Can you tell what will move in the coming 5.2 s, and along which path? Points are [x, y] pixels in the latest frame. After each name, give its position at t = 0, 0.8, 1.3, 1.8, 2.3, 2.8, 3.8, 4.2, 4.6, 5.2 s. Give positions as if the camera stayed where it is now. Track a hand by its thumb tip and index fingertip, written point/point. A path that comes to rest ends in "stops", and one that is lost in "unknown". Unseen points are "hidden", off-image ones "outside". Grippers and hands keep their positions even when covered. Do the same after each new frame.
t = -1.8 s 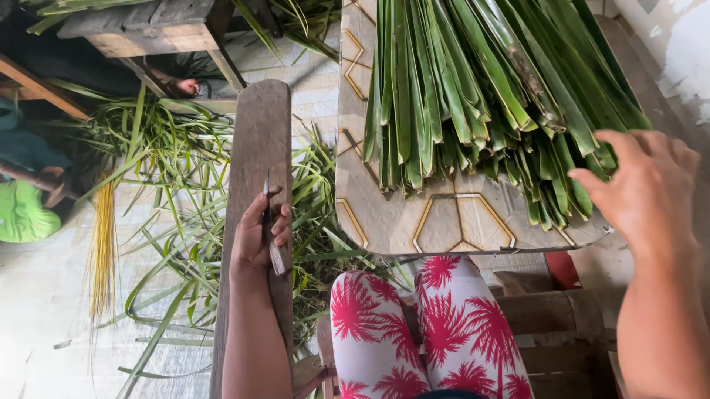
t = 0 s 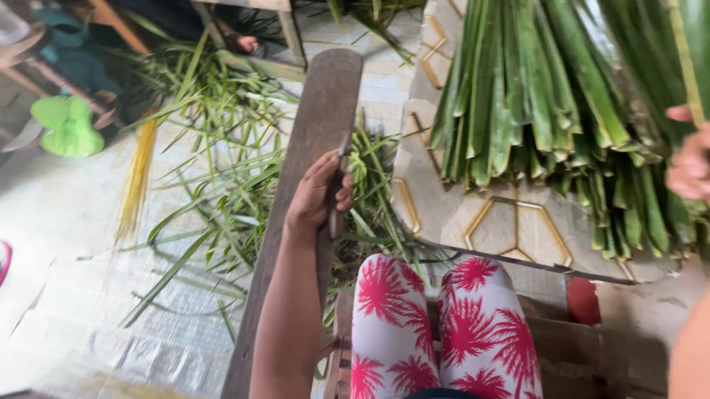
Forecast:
small wooden-handled knife: [337, 186] [367, 185] [371, 185] [378, 183] [365, 181] [347, 175] [285, 181] [218, 197] [107, 256] [43, 325]
palm leaflet with thin midrib: hidden [322, 76] [292, 84] [258, 104] [232, 113] [221, 106] [228, 147] [226, 167] [208, 195] [374, 52]
left hand: [336, 157]/[348, 150] [364, 159]/[373, 152] [370, 163]/[377, 154] [368, 160]/[374, 156] [357, 156]/[362, 150] [336, 153]/[345, 149] [269, 158]/[276, 149] [196, 179]/[199, 168] [78, 243]/[87, 235] [9, 311]/[12, 294]

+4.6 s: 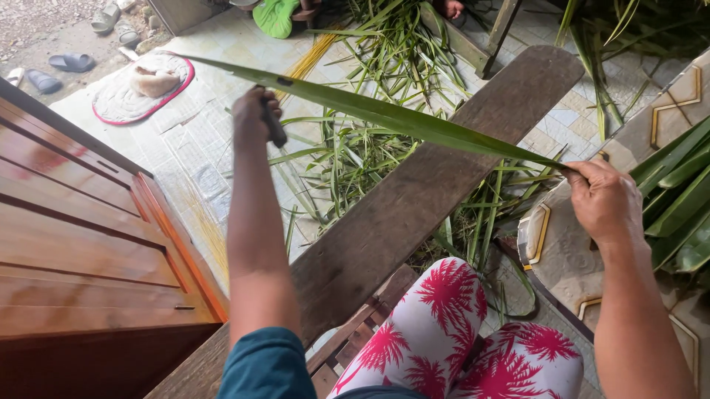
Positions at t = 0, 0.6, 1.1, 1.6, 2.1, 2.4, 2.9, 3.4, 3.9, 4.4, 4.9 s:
small wooden-handled knife: [267, 111] [205, 132] [556, 173] [554, 168] [512, 152] [429, 94] [476, 145] [467, 140] [455, 141] [436, 129] [427, 124]
palm leaflet with thin midrib: [372, 111] [631, 65] [613, 59] [610, 75] [575, 86] [554, 92] [521, 102] [505, 122] [496, 135] [484, 128] [485, 130]
green leaf blade strips: hidden [515, 114] [531, 106] [531, 117] [504, 119] [430, 11] hidden hidden hidden hidden hidden
left hand: [257, 87]/[265, 86] [195, 107]/[201, 96] [591, 148]/[579, 168] [580, 150]/[566, 160] [531, 127]/[531, 133] [425, 44]/[434, 62] [490, 113]/[496, 114] [477, 110]/[483, 108] [465, 106]/[473, 101] [443, 89]/[449, 97] [438, 97]/[437, 102]
right hand: [574, 175]/[567, 165] [648, 175]/[647, 150] [596, 169]/[609, 144] [598, 150]/[596, 155] [643, 146]/[643, 148] [626, 147]/[628, 140] [570, 177]/[565, 163] [567, 187]/[557, 174] [574, 189]/[558, 175] [584, 191]/[566, 184] [585, 206]/[566, 198]

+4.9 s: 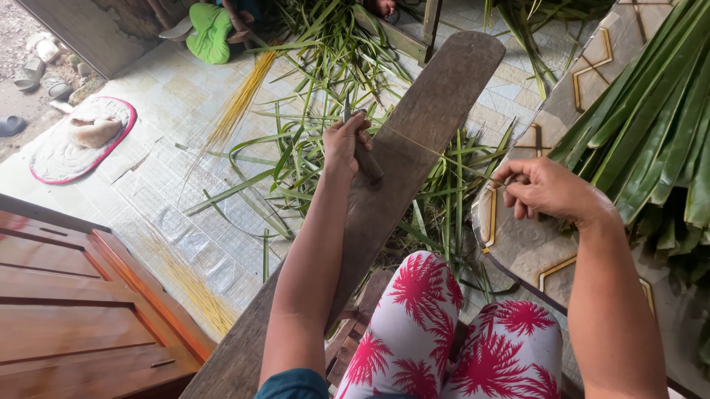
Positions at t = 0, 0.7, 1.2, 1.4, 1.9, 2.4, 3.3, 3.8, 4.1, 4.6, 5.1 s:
small wooden-handled knife: [356, 141] [446, 187] [425, 166] [441, 178] [444, 184] [429, 183] [392, 166] [360, 155] [325, 148] [284, 147] [436, 182]
palm leaflet with thin midrib: [408, 139] [429, 123] [428, 127] [440, 124] [442, 130] [439, 130] [430, 143] [417, 151] [417, 165] [434, 171] [452, 122]
left hand: [359, 113]/[360, 118] [462, 162]/[460, 164] [429, 134]/[433, 133] [451, 149]/[454, 147] [457, 159]/[462, 154] [449, 157]/[454, 151] [408, 135]/[411, 129] [369, 124]/[372, 118] [331, 118]/[333, 112] [276, 119]/[282, 113] [451, 157]/[464, 151]
right hand: [510, 194]/[494, 190] [482, 189]/[478, 182] [490, 185]/[486, 185] [486, 175]/[483, 175] [485, 166]/[482, 166] [480, 168]/[476, 168] [466, 180]/[465, 183] [465, 187]/[464, 192] [462, 196]/[462, 200] [474, 189]/[472, 190] [489, 162]/[489, 161]

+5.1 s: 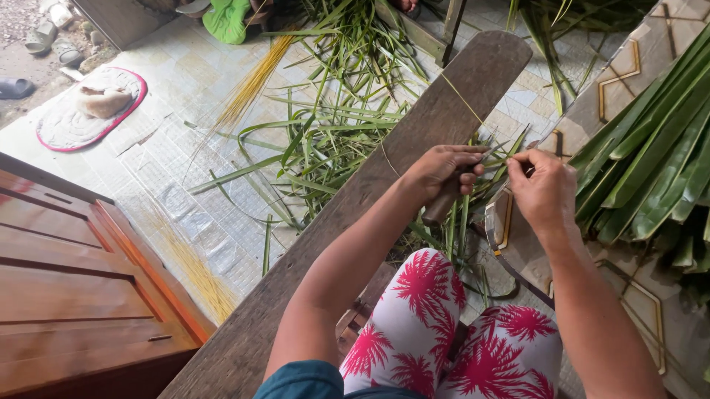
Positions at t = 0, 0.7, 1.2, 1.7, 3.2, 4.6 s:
small wooden-handled knife: [456, 180] [457, 181] [427, 160] [388, 141] [438, 171] [448, 177]
palm leaflet with thin midrib: [479, 120] [476, 134] [465, 138] [450, 144] [464, 127] [468, 131]
left hand: [475, 155]/[487, 151] [474, 154]/[479, 146] [441, 128]/[445, 120] [396, 110]/[398, 102] [456, 141]/[463, 134] [466, 151]/[476, 145]
right hand: [513, 164]/[513, 163] [498, 171]/[502, 170] [496, 176]/[496, 176] [491, 184]/[491, 184] [502, 173]/[500, 171] [498, 171]/[498, 171]

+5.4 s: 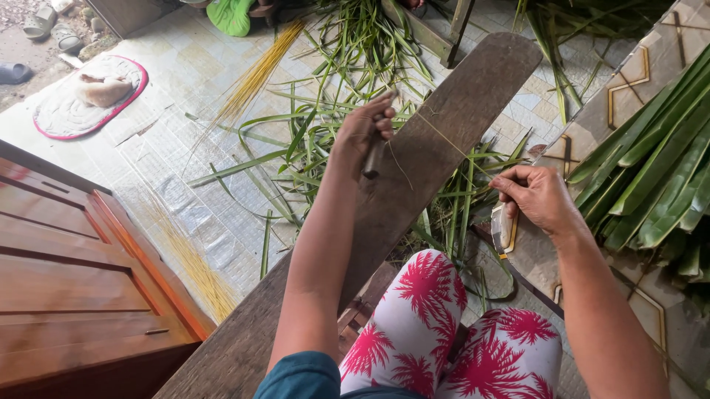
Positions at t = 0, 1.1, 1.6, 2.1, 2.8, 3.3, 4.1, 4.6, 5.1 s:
small wooden-handled knife: [378, 135] [451, 180] [412, 149] [448, 178] [409, 148] [357, 126] [452, 179] [421, 161] [368, 134]
palm leaflet with thin midrib: [453, 145] [475, 134] [463, 140] [475, 131] [462, 143] [454, 149] [480, 131] [471, 136] [457, 153]
left hand: [384, 98]/[393, 91] [475, 154]/[483, 152] [421, 115]/[430, 110] [469, 154]/[481, 148] [418, 110]/[427, 105] [353, 90]/[360, 81] [476, 154]/[486, 149] [442, 124]/[453, 119] [374, 94]/[384, 85]
right hand: [495, 185]/[493, 186] [502, 174]/[500, 176] [499, 178]/[497, 180] [503, 174]/[502, 174] [495, 182]/[493, 181] [497, 186]/[492, 185] [510, 172]/[502, 176] [507, 176]/[498, 181] [500, 187]/[493, 193]

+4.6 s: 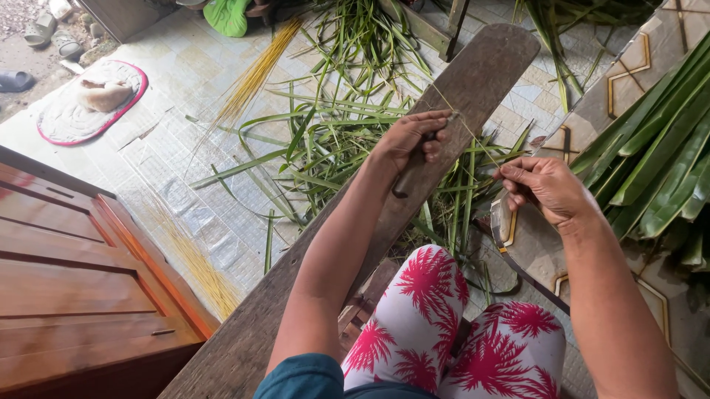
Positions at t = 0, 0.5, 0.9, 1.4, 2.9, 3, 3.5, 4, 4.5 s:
small wooden-handled knife: [418, 156] [365, 131] [378, 143] [435, 163] [461, 181] [456, 175] [404, 142] [410, 151] [460, 181]
palm leaflet with thin midrib: [468, 130] [455, 148] [471, 121] [472, 125] [478, 130] [476, 127] [460, 135] [473, 120] [475, 128]
left hand: [438, 118]/[450, 113] [369, 90]/[379, 80] [387, 102]/[395, 100] [454, 132]/[459, 123] [483, 155]/[490, 147] [474, 147]/[480, 140] [412, 107]/[415, 98] [424, 112]/[428, 112] [480, 152]/[488, 148]
right hand: [506, 169]/[497, 174] [499, 181]/[492, 186] [508, 166]/[503, 168] [506, 161]/[505, 165] [509, 164]/[508, 161] [509, 165]/[506, 163] [499, 173]/[498, 174] [511, 163]/[512, 163] [509, 163]/[512, 162]

